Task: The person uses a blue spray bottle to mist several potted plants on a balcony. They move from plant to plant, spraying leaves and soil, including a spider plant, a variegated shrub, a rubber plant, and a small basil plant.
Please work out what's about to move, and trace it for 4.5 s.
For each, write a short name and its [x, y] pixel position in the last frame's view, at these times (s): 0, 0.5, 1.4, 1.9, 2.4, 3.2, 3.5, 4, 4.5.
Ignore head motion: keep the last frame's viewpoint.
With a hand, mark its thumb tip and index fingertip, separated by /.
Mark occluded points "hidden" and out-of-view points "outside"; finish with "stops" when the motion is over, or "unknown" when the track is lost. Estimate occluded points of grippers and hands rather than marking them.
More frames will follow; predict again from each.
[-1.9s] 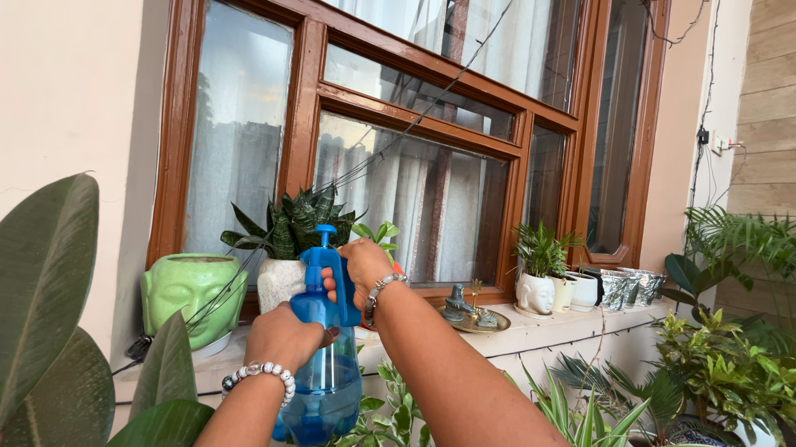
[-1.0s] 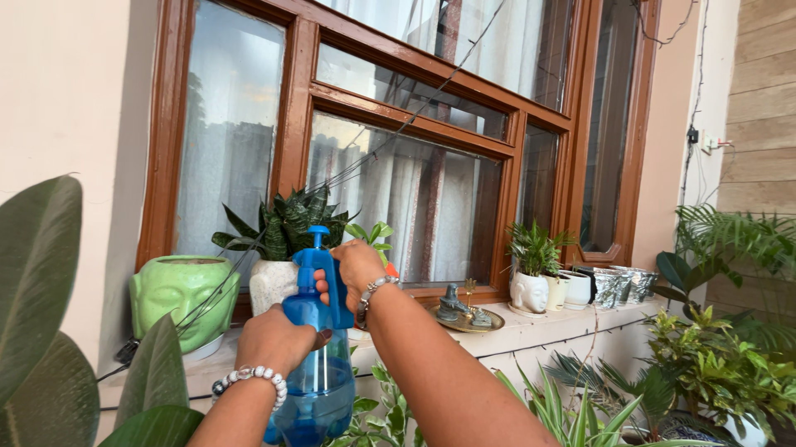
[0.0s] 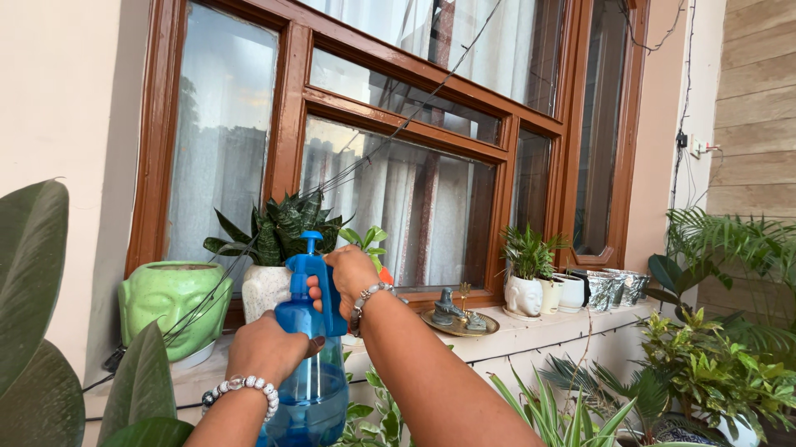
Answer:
blue spray bottle: [316, 356] [316, 357] [315, 357] [315, 357] [321, 354] [430, 338] [404, 335] [377, 333] [387, 328]
left hand: [321, 345]/[278, 335] [320, 346]/[277, 336] [321, 346]/[278, 335] [320, 347]/[277, 335] [329, 347]/[285, 330] [451, 355]/[386, 311] [425, 359]/[356, 309] [399, 367]/[333, 321] [413, 358]/[343, 320]
right hand: [326, 255]/[316, 264] [326, 255]/[318, 263] [325, 255]/[318, 262] [325, 255]/[321, 262] [336, 243]/[325, 263] [454, 245]/[446, 262] [423, 239]/[417, 256] [401, 242]/[390, 256] [403, 240]/[394, 251]

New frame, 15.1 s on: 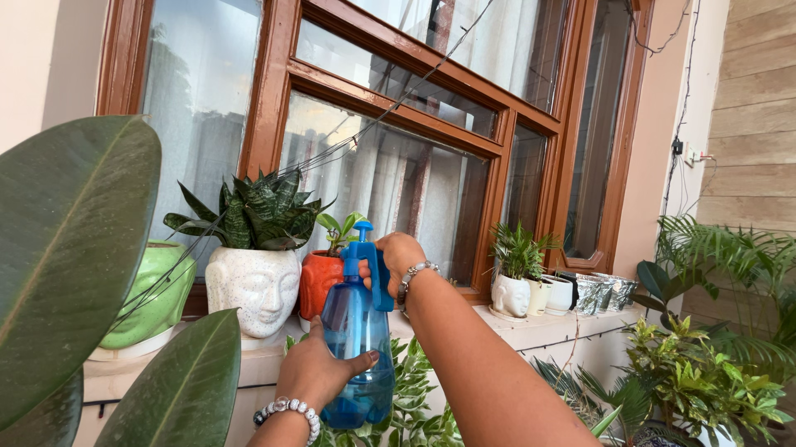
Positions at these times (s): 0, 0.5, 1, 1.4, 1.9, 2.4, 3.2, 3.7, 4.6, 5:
blue spray bottle: [356, 325] [355, 325] [355, 326] [356, 326] [356, 326] [364, 328] [355, 305] [405, 314] [366, 304] [355, 303]
left hand: [377, 363]/[310, 321] [376, 362]/[309, 320] [376, 363]/[309, 321] [377, 363]/[309, 320] [376, 363]/[309, 321] [388, 372]/[317, 316] [385, 349]/[295, 289] [429, 359]/[353, 306] [397, 351]/[308, 294] [386, 350]/[293, 294]
right hand: [379, 240]/[364, 252] [378, 240]/[364, 253] [379, 241]/[364, 253] [379, 241]/[364, 253] [378, 241]/[364, 253] [392, 225]/[378, 246] [393, 207]/[384, 209] [432, 227]/[419, 235] [401, 209]/[395, 213] [393, 205]/[385, 207]

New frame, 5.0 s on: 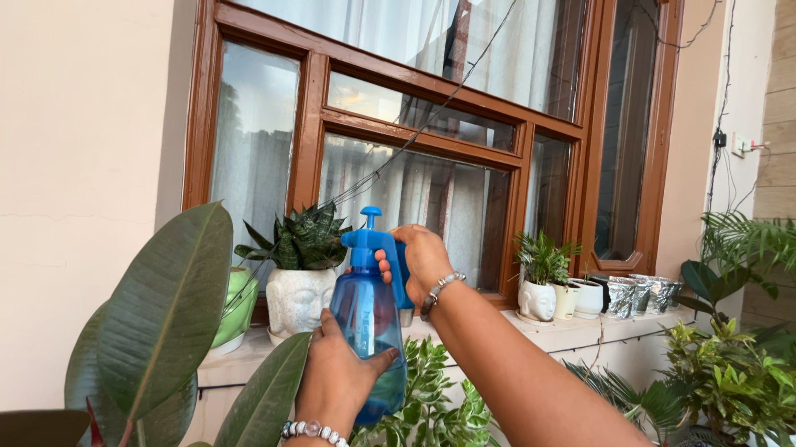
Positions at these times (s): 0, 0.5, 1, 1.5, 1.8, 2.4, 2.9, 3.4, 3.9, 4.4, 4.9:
blue spray bottle: [367, 317] [373, 320] [370, 321] [399, 321] [411, 322] [427, 329] [519, 374] outside outside outside outside
left hand: [393, 355]/[317, 310] [398, 361]/[325, 310] [395, 362]/[324, 315] [416, 362]/[356, 314] [429, 362]/[371, 313] [446, 377]/[379, 319] outside/[446, 364] outside outside outside outside
right hand: [396, 232]/[389, 234] [404, 239]/[397, 240] [397, 239]/[392, 241] [426, 245]/[424, 246] [438, 248]/[436, 249] [464, 226]/[449, 251] [586, 244]/[556, 271] outside outside outside outside

